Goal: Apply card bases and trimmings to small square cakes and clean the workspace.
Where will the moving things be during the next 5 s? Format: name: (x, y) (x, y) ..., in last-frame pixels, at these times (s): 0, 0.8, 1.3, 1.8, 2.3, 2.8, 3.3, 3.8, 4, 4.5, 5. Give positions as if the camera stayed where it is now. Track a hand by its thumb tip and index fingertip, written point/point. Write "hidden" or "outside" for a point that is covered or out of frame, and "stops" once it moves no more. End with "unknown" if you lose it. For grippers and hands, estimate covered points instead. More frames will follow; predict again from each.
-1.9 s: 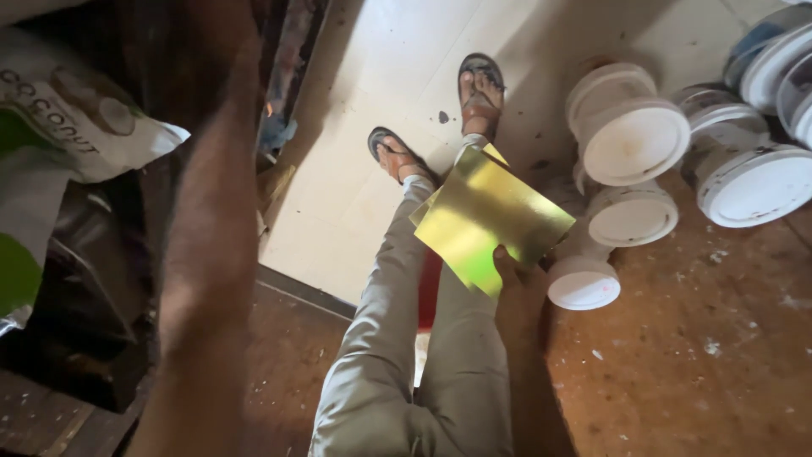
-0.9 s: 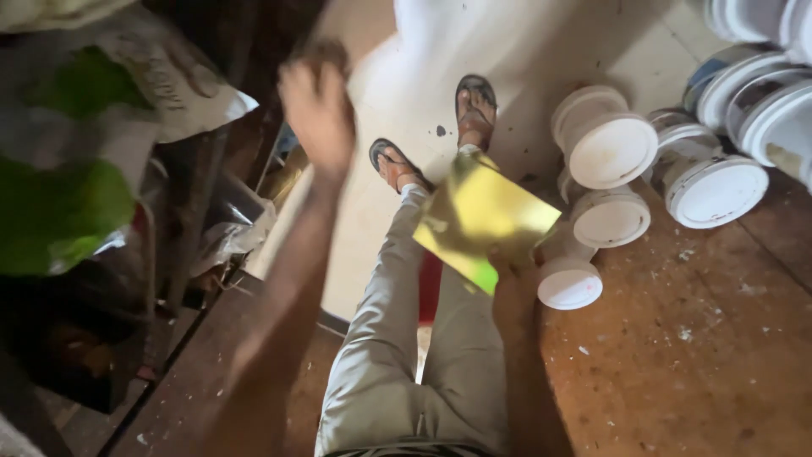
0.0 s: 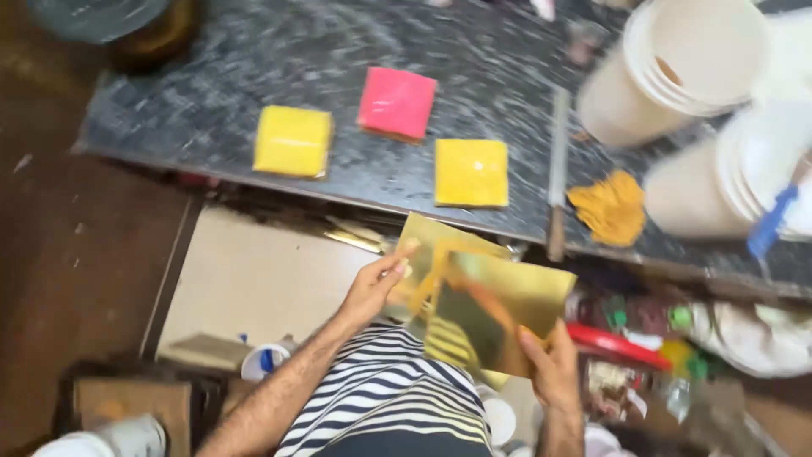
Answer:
square gold card base: (431, 260) (184, 146) (143, 171) stops
square gold card base: hidden (142, 137) (120, 156) (77, 137) (220, 163) (319, 165) (325, 127) (294, 100) stops
square gold card base: (499, 314) (204, 101) (180, 127) (424, 20) (575, 49) (573, 56) stops
yellow square cake with white specks: (471, 173) (471, 173) (471, 173) (471, 173) (471, 173) (471, 173) (471, 173) (471, 173) (471, 173) (416, 94) (360, 117)
long knife with wooden handle: (558, 171) (558, 171) (558, 171) (558, 171) (558, 171) (521, 134) (491, 196) (502, 194) (490, 192) (432, 172) (385, 193)
left hand: (400, 267)/(407, 241) (72, 146)/(56, 134) (118, 154)/(125, 133) (84, 167)/(84, 161) (207, 202)/(200, 187) (305, 184)/(305, 173) (322, 157)/(297, 134) (398, 122)/(359, 86) (403, 111)/(358, 79) (397, 108)/(355, 73) (332, 133)/(286, 94)
right hand: (525, 333)/(533, 310) (231, 126)/(242, 94) (216, 146)/(234, 112) (468, 68)/(475, 51) (584, 104)/(581, 109) (520, 148)/(533, 141) (487, 173)/(492, 160) (490, 234)/(509, 208) (479, 227)/(497, 205) (425, 201)/(439, 174) (386, 216)/(391, 191)

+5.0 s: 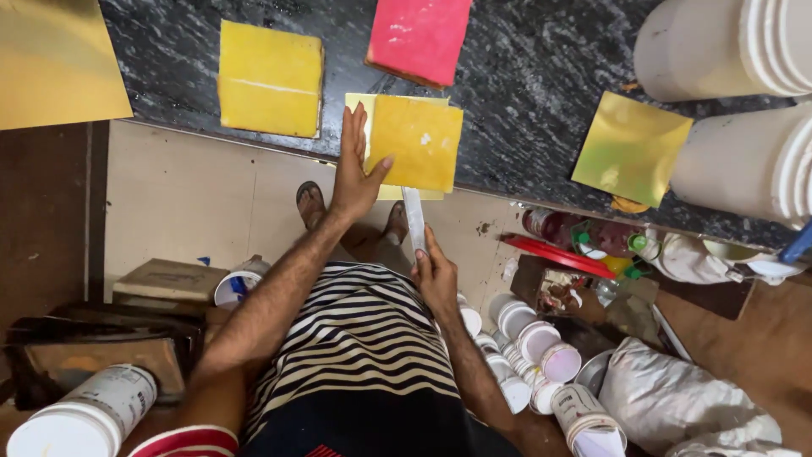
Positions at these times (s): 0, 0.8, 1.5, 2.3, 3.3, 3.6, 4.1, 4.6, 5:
square gold card base: (395, 146) (395, 146) (395, 146) (381, 148) (491, 109) stops
yellow square cake with white specks: (414, 143) (405, 148) (402, 143) (383, 143) (503, 105) stops
yellow square cake with a white line: (270, 80) (270, 80) (270, 80) (270, 80) (270, 80) (217, 65) (110, 15) outside outside
long knife with wooden handle: (415, 222) (412, 224) (412, 221) (522, 268) (300, 180) (204, 157) (112, 110) outside outside
left hand: (386, 159)/(347, 106) (394, 164)/(366, 107) (391, 162)/(357, 109) (340, 184)/(342, 170) (148, 84)/(80, 26) (168, 68)/(101, 4) (52, 21)/outside outside outside
right hand: (419, 252)/(426, 225) (423, 258)/(427, 233) (422, 252)/(426, 228) (512, 321)/(518, 295) (323, 237)/(333, 203) (223, 187)/(236, 150) (144, 151)/(152, 107) (26, 109)/(33, 64) (33, 162)/(36, 123)

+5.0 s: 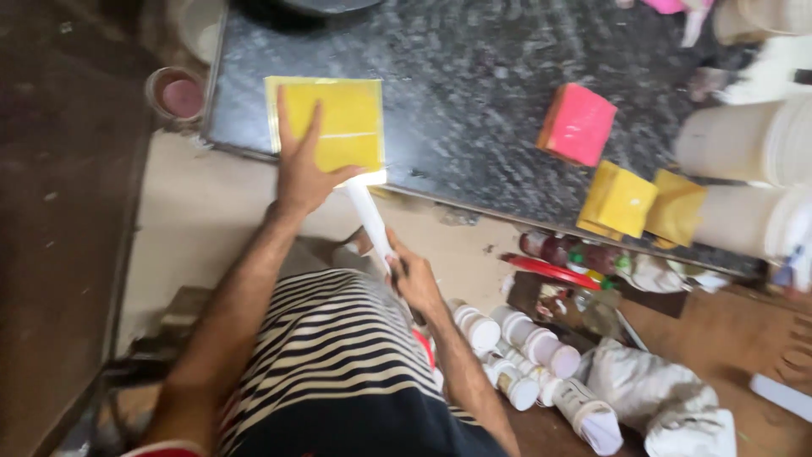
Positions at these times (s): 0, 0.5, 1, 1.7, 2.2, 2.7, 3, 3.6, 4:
square gold card base: (326, 129) (337, 150) (330, 150) stops
square gold card base: (675, 208) (675, 208) (694, 220) (575, 227) (456, 173) (508, 165) stops
yellow square cake with a white line: (330, 127) (306, 147) (268, 143) stops
pink square cake: (580, 124) (580, 124) (580, 124) (580, 124) (580, 124) (580, 143) (568, 147) (523, 150) (518, 166)
long knife with wooden handle: (369, 218) (648, 285) (735, 242) (624, 242) (595, 233) (560, 205) (548, 209) (503, 211) (497, 210)
left hand: (360, 176)/(319, 103) (362, 183)/(324, 141) (572, 214)/(575, 199) (568, 242)/(561, 218) (472, 204)/(450, 181) (565, 149)/(559, 108) (545, 158)/(536, 115) (508, 164)/(489, 119) (521, 200)/(498, 124)
right hand: (392, 258)/(388, 229) (594, 317)/(606, 310) (693, 249)/(699, 246) (610, 288)/(613, 281) (585, 257)/(603, 238) (557, 219)/(572, 201) (546, 235)/(553, 212) (505, 235)/(510, 212) (499, 233)/(505, 211)

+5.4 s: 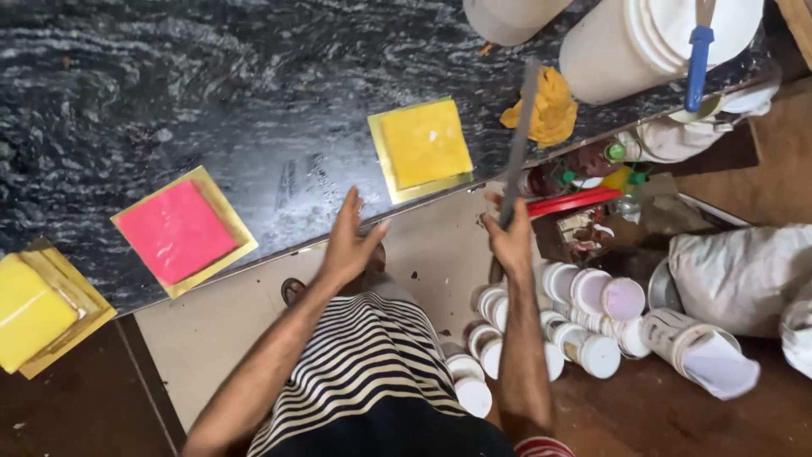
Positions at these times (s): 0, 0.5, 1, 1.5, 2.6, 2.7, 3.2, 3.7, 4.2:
square gold card base: (420, 150) (421, 158) (372, 148) (343, 120) (343, 120) (343, 120) (343, 120) (343, 120) (377, 152)
yellow square cake with white specks: (425, 143) (427, 148) (375, 140) (345, 111) (345, 111) (345, 111) (345, 111) (345, 111) (382, 148)
long knife with wooden handle: (515, 165) (496, 148) (466, 169) (403, 187) (371, 160) (372, 160) (370, 165) (402, 169) (431, 172)
thin yellow cake trimming: hidden hidden hidden hidden hidden hidden (386, 110) (440, 111) (490, 112)
left hand: (383, 225)/(352, 190) (382, 154)/(394, 159) (335, 156)/(342, 156) (359, 148)/(318, 117) (360, 133)/(354, 104) (359, 134)/(353, 105) (356, 132)/(351, 106) (355, 133)/(341, 104) (379, 201)/(327, 161)
right hand: (486, 217)/(498, 200) (475, 197)/(485, 185) (455, 214)/(464, 185) (399, 219)/(405, 190) (373, 205)/(378, 176) (373, 201)/(378, 173) (376, 203)/(379, 177) (390, 220)/(394, 195) (441, 209)/(440, 187)

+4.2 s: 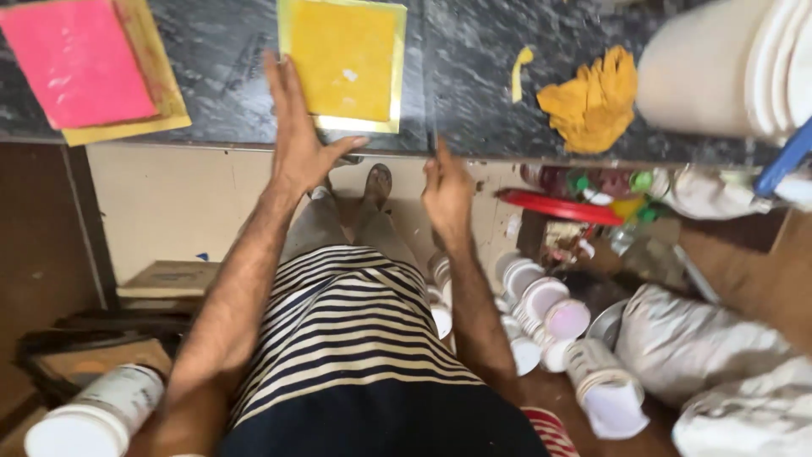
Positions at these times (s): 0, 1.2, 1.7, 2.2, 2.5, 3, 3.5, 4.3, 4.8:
square gold card base: (340, 63) (342, 45) (342, 45) (342, 45) (345, 63) (382, 55) stops
yellow square cake with white specks: (343, 60) (341, 41) (341, 41) (341, 41) (345, 56) (383, 50) stops
long knife with wooden handle: (433, 108) (394, 110) (391, 116) (386, 104) (449, 104) (437, 122) (432, 107) (426, 107) (455, 99)
short yellow cake trimming: hidden hidden hidden (390, 45) (524, 58) stops
right hand: (431, 161)/(438, 132) (395, 158)/(406, 122) (389, 152)/(399, 119) (388, 163)/(398, 130) (448, 158)/(463, 124) (444, 170)/(451, 139) (436, 155)/(445, 120) (432, 145)/(440, 111) (456, 155)/(465, 122)

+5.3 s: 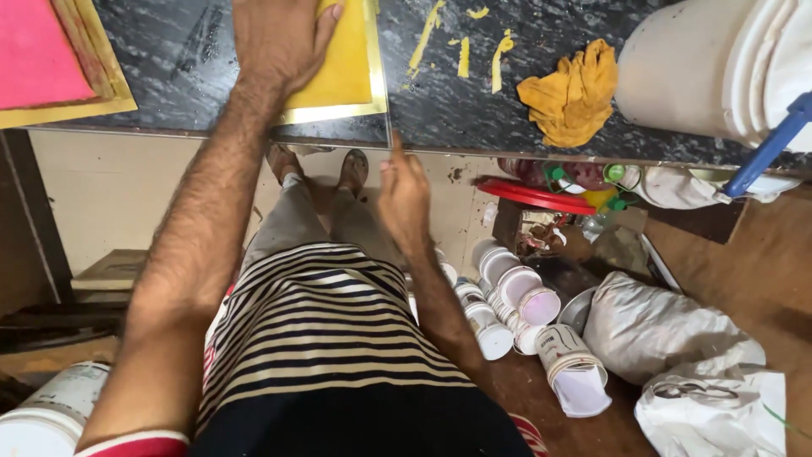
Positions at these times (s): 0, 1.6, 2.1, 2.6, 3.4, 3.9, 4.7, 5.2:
long knife with wooden handle: (386, 108) (371, 86) (458, 71) (472, 63) stops
long yellow cake trimming: (425, 37) (425, 37) (469, 10) (430, 18) stops
right hand: (389, 164)/(402, 128) (368, 143)/(379, 104) (435, 128)/(454, 90) (369, 93)/(383, 54) (313, 77)/(312, 19) (322, 58)/(328, 9) (285, 111)/(304, 22) (299, 148)/(325, 61)

